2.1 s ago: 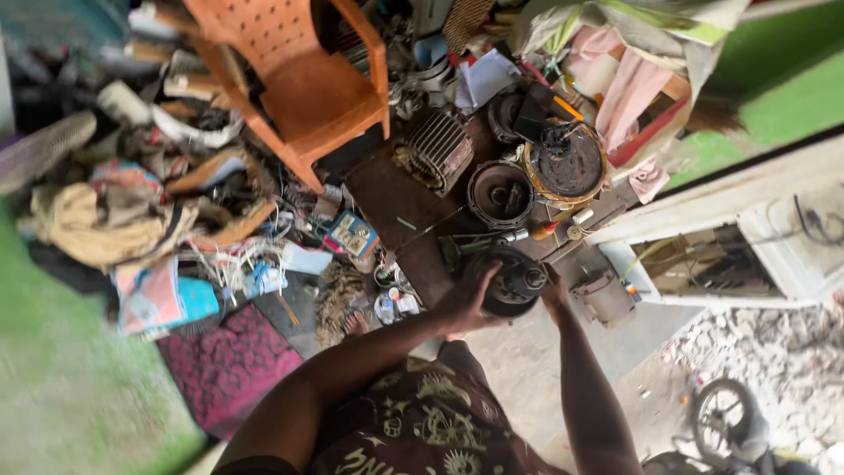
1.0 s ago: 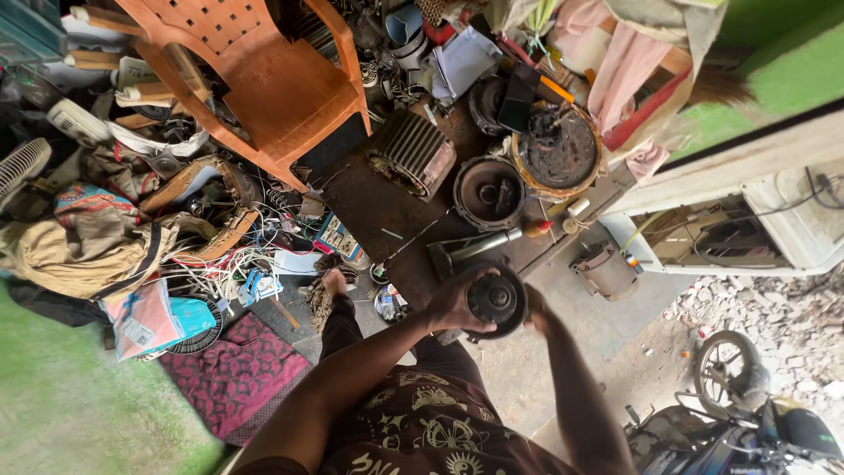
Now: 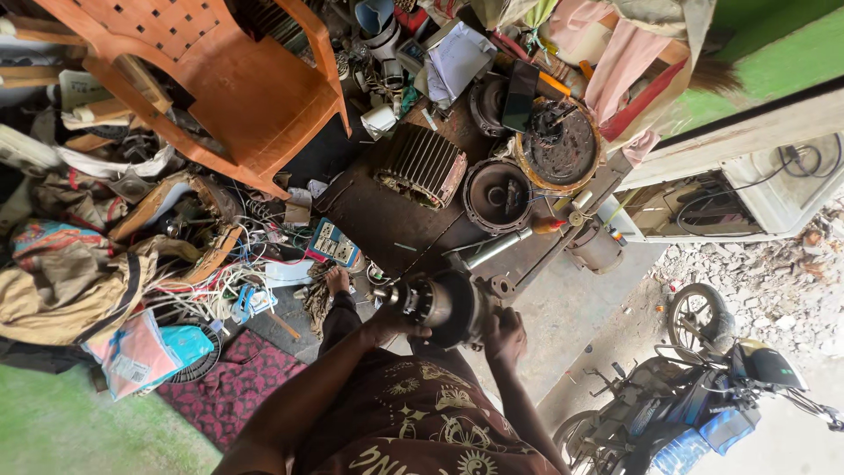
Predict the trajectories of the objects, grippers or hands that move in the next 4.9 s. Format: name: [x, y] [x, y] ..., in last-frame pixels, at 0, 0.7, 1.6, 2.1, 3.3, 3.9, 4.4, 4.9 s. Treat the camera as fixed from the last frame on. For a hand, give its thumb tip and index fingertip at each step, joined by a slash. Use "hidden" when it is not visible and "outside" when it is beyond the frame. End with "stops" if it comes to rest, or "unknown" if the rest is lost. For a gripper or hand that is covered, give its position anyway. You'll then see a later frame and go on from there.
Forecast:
pump head with rotor shaft: [451, 307] [434, 303] [393, 266] [386, 263] [377, 259] [399, 270] stops
metal-handled hammer: [485, 253] [485, 253] [485, 253] [485, 253] [485, 253] [485, 253] [495, 257] [505, 264]
left hand: [424, 334]/[423, 280] [407, 320]/[417, 298] [362, 260]/[378, 249] [370, 250]/[378, 233] [378, 231]/[388, 233] [399, 237]/[397, 242] [394, 231]/[381, 232] [397, 239]/[396, 237]
right hand: [493, 316]/[494, 314] [462, 335]/[467, 324] [396, 299]/[406, 307] [373, 307]/[391, 301] [388, 302]/[397, 288] [417, 303]/[422, 283] [457, 284]/[453, 259] [412, 291]/[425, 264]

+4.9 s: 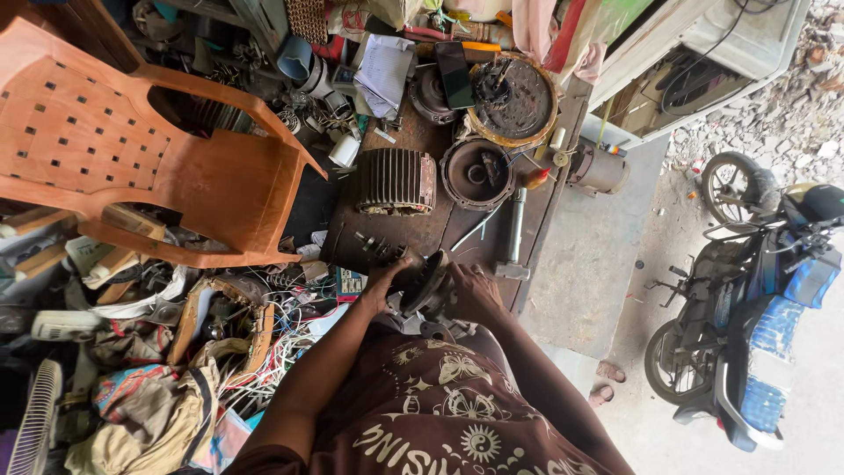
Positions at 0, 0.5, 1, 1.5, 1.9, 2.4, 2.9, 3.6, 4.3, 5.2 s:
pump head with rotor shaft: [422, 281] [427, 277] [423, 282] [429, 283] [450, 277] [450, 271] [449, 277] [456, 282] [459, 292] [464, 295]
finned motor housing: [396, 181] [396, 181] [400, 179] [399, 172] [393, 177] [388, 201] [386, 216] [389, 220] [392, 220] [396, 222]
left hand: [412, 259]/[411, 256] [385, 241]/[375, 238] [397, 217]/[416, 145] [398, 210]/[388, 133] [395, 211]/[372, 141] [401, 231]/[359, 175] [360, 180]/[360, 186] [383, 180]/[379, 173] [382, 182]/[383, 178] [382, 192]/[388, 190]
right hand: [448, 298]/[447, 269] [451, 283]/[460, 284] [446, 292]/[454, 295] [450, 292]/[459, 295] [470, 290]/[480, 290] [465, 284]/[481, 282] [469, 289]/[481, 290] [477, 297]/[489, 293] [517, 301]/[489, 289] [517, 300]/[489, 291]

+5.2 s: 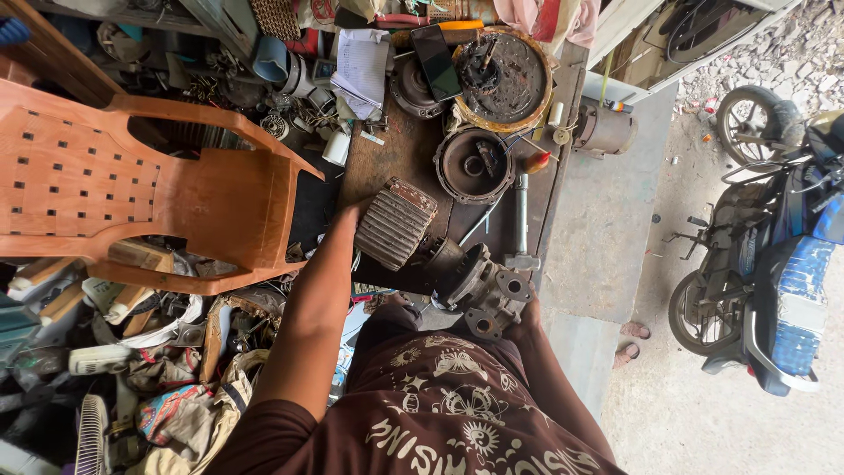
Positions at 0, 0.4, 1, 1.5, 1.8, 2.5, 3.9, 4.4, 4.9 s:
pump head with rotor shaft: [475, 282] [473, 280] [469, 269] [471, 268] [466, 265] stops
finned motor housing: [394, 224] [395, 224] [400, 225] [403, 228] [402, 229] [405, 230] [413, 225] stops
left hand: [377, 191]/[384, 188] [372, 205]/[381, 201] [361, 204]/[373, 195] [360, 206]/[373, 193] [362, 208]/[382, 198] [384, 212]/[387, 207] [398, 204]/[394, 209] [442, 266]/[377, 216] [436, 263]/[376, 214]
right hand: [529, 281]/[499, 275] [525, 272]/[496, 267] [513, 260]/[483, 255] [517, 259]/[485, 258] [511, 254]/[480, 253] [514, 258]/[480, 257] [498, 243]/[467, 241] [502, 241]/[469, 239] [503, 248]/[469, 245]

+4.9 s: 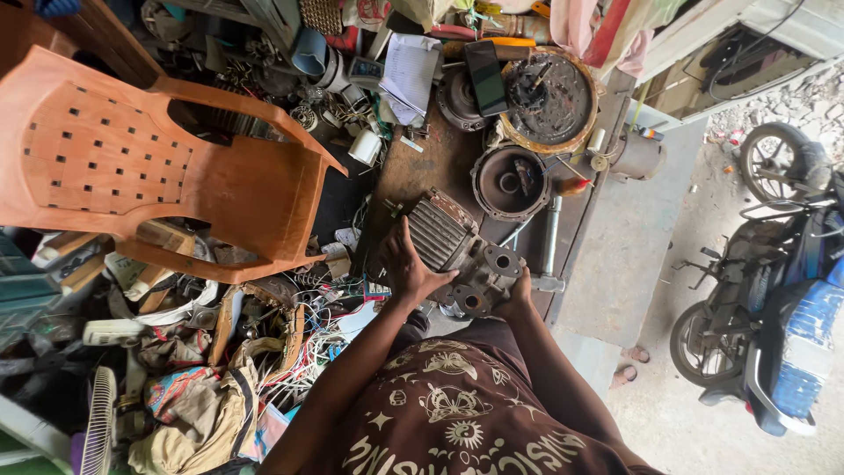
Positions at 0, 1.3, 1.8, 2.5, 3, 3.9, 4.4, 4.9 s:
pump head with rotor shaft: [484, 273] [487, 254] [471, 234] [468, 232] [468, 234] [503, 221] stops
finned motor housing: [435, 232] [440, 216] [427, 202] [425, 197] [424, 201] [400, 260] stops
left hand: [457, 274]/[403, 220] [458, 255]/[407, 199] [446, 240]/[388, 181] [446, 234]/[385, 172] [443, 237]/[390, 179] [479, 300]/[489, 290] [418, 318]/[389, 290] [460, 382]/[428, 348]
right hand: [522, 263]/[487, 257] [530, 246]/[518, 243] [511, 232]/[512, 220] [486, 245]/[503, 209] [486, 247]/[506, 211] [482, 278]/[480, 254] [501, 300]/[510, 265] [541, 383]/[551, 353]

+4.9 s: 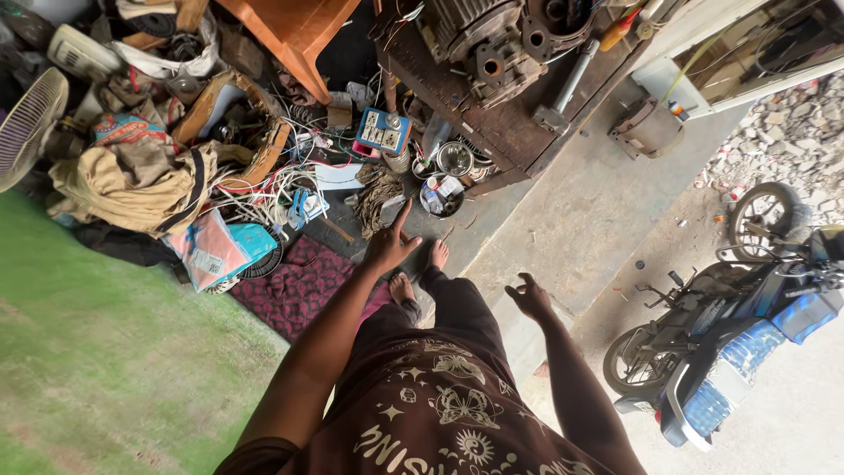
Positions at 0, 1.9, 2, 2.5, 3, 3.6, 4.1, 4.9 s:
metal-handled hammer: [567, 90] [567, 90] [567, 90] [567, 90] [567, 90] [567, 90] [567, 90] [539, 104]
round dark metal fan cover: hidden [414, 122] [414, 122] [418, 122] [426, 119] [421, 159] [439, 220] [583, 155]
right hand: [498, 283]/[516, 265] [404, 134]/[408, 124] [404, 136]/[409, 126] [412, 140]/[420, 130] [424, 139]/[421, 135] [425, 201]/[420, 190] [436, 276]/[433, 264] [562, 198]/[556, 193]

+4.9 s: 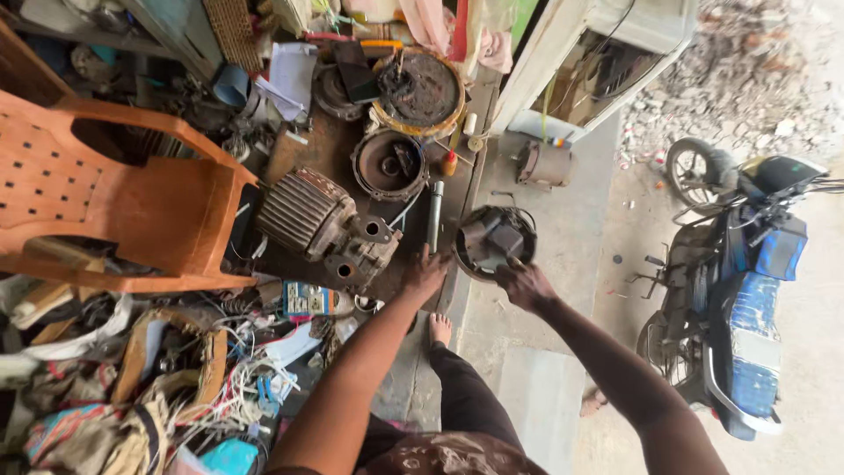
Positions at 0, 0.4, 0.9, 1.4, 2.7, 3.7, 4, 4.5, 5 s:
finned motor housing: [305, 214] [305, 214] [305, 214] [305, 214] [305, 214] [305, 214] [305, 214] [318, 210] [324, 208]
metal-handled hammer: [434, 224] [407, 259] [405, 274] stops
round dark metal fan cover: [496, 243] [449, 231] [446, 228] [441, 229] [448, 231] stops
pale green plastic fan impeller: hidden hidden hidden [456, 228] [435, 231] stops
left hand: [447, 267]/[457, 249] [419, 299]/[427, 283] [449, 247]/[423, 242] [463, 249]/[420, 215] [433, 255]/[410, 235] [329, 258]/[324, 244] [292, 238]/[290, 225] [329, 262]/[325, 196] [329, 257]/[329, 199]
right hand: [501, 282]/[494, 280] [462, 271]/[443, 264] [454, 240]/[470, 230] [453, 223]/[464, 216] [459, 219]/[458, 210] [392, 270]/[394, 265] [341, 285]/[345, 281] [347, 259]/[351, 257] [348, 258]/[352, 258]

